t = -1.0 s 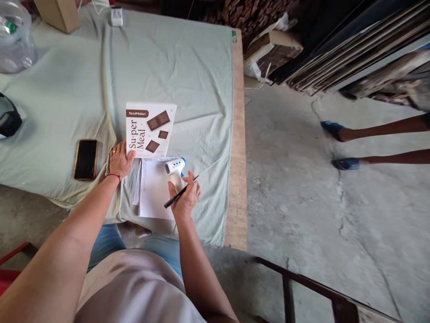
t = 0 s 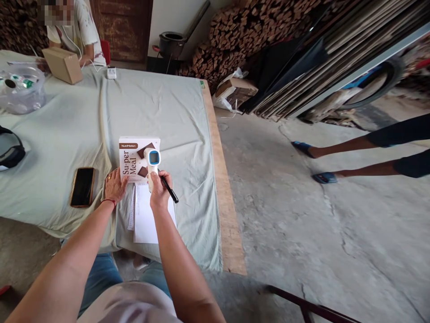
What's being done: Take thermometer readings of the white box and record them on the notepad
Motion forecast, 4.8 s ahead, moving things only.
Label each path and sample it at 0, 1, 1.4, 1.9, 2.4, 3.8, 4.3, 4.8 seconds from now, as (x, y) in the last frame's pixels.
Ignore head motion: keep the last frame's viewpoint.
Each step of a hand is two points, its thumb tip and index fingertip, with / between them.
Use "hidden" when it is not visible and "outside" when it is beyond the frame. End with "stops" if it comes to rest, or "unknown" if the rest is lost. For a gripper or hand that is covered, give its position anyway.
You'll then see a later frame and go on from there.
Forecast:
white and blue infrared thermometer: (153, 163) (153, 166) (170, 191) (171, 198) stops
black pen: (169, 189) (169, 193) (176, 214) (160, 231) (159, 231) (156, 232) (157, 232) (159, 230)
right hand: (153, 172)/(158, 177) (154, 175)/(158, 179) (166, 201)/(175, 202) (151, 218)/(148, 212) (143, 221)/(141, 221) stops

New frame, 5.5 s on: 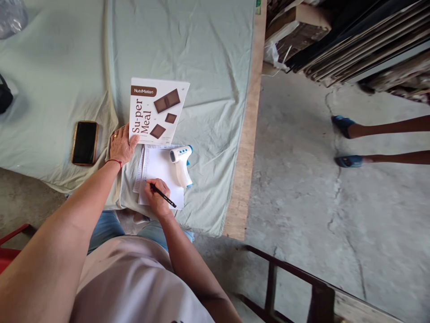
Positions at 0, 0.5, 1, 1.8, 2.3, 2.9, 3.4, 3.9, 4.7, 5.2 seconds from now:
white and blue infrared thermometer: (181, 162) (181, 162) (181, 162) (174, 137) (166, 118) (166, 121) (169, 136) (185, 160) (185, 165) (185, 165)
black pen: (162, 195) (164, 194) (176, 203) (190, 170) (182, 154) (184, 157) (190, 172) (183, 186) (162, 196) (162, 197)
left hand: (138, 134)/(130, 125) (138, 134)/(130, 125) (138, 134)/(130, 124) (130, 133)/(124, 126) (130, 134)/(124, 127) (129, 135)/(123, 127) (129, 133)/(123, 127) (132, 133)/(125, 127) (138, 134)/(128, 125) (139, 135)/(129, 125)
right hand: (150, 184)/(145, 185) (151, 184)/(147, 184) (166, 182)/(163, 179) (175, 149)/(181, 150) (166, 130)/(171, 135) (167, 133)/(172, 139) (173, 149)/(173, 153) (181, 171)/(184, 168) (147, 186)/(145, 186) (147, 187)/(144, 188)

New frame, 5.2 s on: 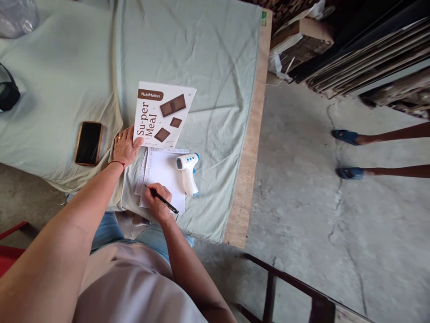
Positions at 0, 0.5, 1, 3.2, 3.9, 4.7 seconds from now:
white and blue infrared thermometer: (188, 170) (188, 170) (188, 170) (188, 170) (186, 164) (175, 117)
black pen: (163, 200) (164, 200) (166, 201) (205, 279) (180, 185) (183, 157)
right hand: (149, 189)/(146, 190) (151, 189)/(147, 189) (153, 189)/(150, 189) (188, 197)/(177, 201) (178, 177)/(186, 175) (173, 132)/(179, 140)

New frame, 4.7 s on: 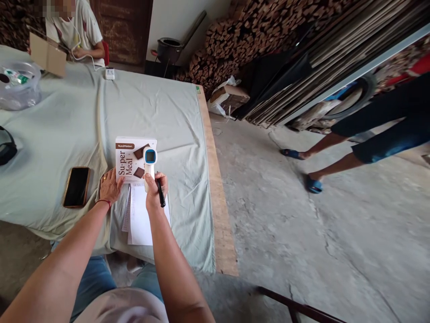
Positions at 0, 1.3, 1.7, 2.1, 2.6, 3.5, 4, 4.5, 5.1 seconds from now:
white and blue infrared thermometer: (150, 162) (163, 202) stops
black pen: (161, 193) (165, 243) (155, 241) (151, 238) (149, 239) (149, 239) (149, 239) (155, 239) (156, 239)
right hand: (149, 175)/(156, 179) (156, 216)/(155, 208) (139, 226)/(138, 226) (137, 227)/(135, 229) (137, 227)/(134, 230) (137, 226)/(135, 229) (138, 226)/(135, 229) (141, 225)/(139, 225) (141, 226)/(140, 229)

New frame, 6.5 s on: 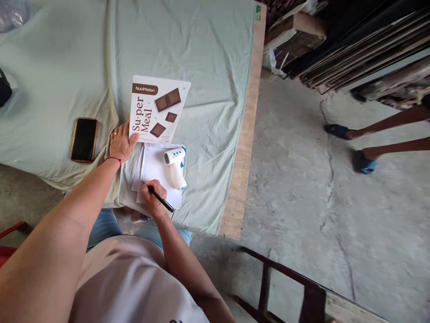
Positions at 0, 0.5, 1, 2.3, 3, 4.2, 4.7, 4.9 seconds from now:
white and blue infrared thermometer: (175, 164) (175, 164) (175, 164) (173, 161) (165, 114) (177, 158) (179, 166) (179, 166)
black pen: (159, 197) (159, 198) (159, 198) (176, 183) (184, 149) (186, 186) (164, 202) (162, 201)
right hand: (147, 186)/(145, 189) (147, 186)/(146, 189) (147, 186)/(147, 190) (169, 170)/(176, 169) (163, 126)/(170, 130) (172, 168)/(182, 168) (154, 186)/(150, 183) (146, 188)/(143, 188)

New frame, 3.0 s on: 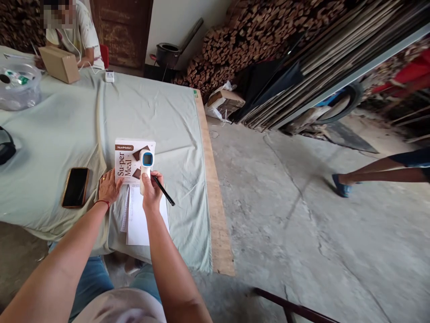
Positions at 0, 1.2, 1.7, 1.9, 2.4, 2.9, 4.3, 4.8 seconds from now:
white and blue infrared thermometer: (146, 166) (161, 198) (164, 205) stops
black pen: (164, 191) (173, 224) (156, 242) (154, 242) (150, 241) (149, 240) (151, 243) (171, 240)
right hand: (145, 174)/(152, 176) (159, 207)/(167, 207) (144, 227)/(141, 223) (138, 229)/(135, 230) (137, 228)/(133, 230) (137, 229)/(134, 230) (139, 228)/(136, 230) (162, 219)/(164, 215)

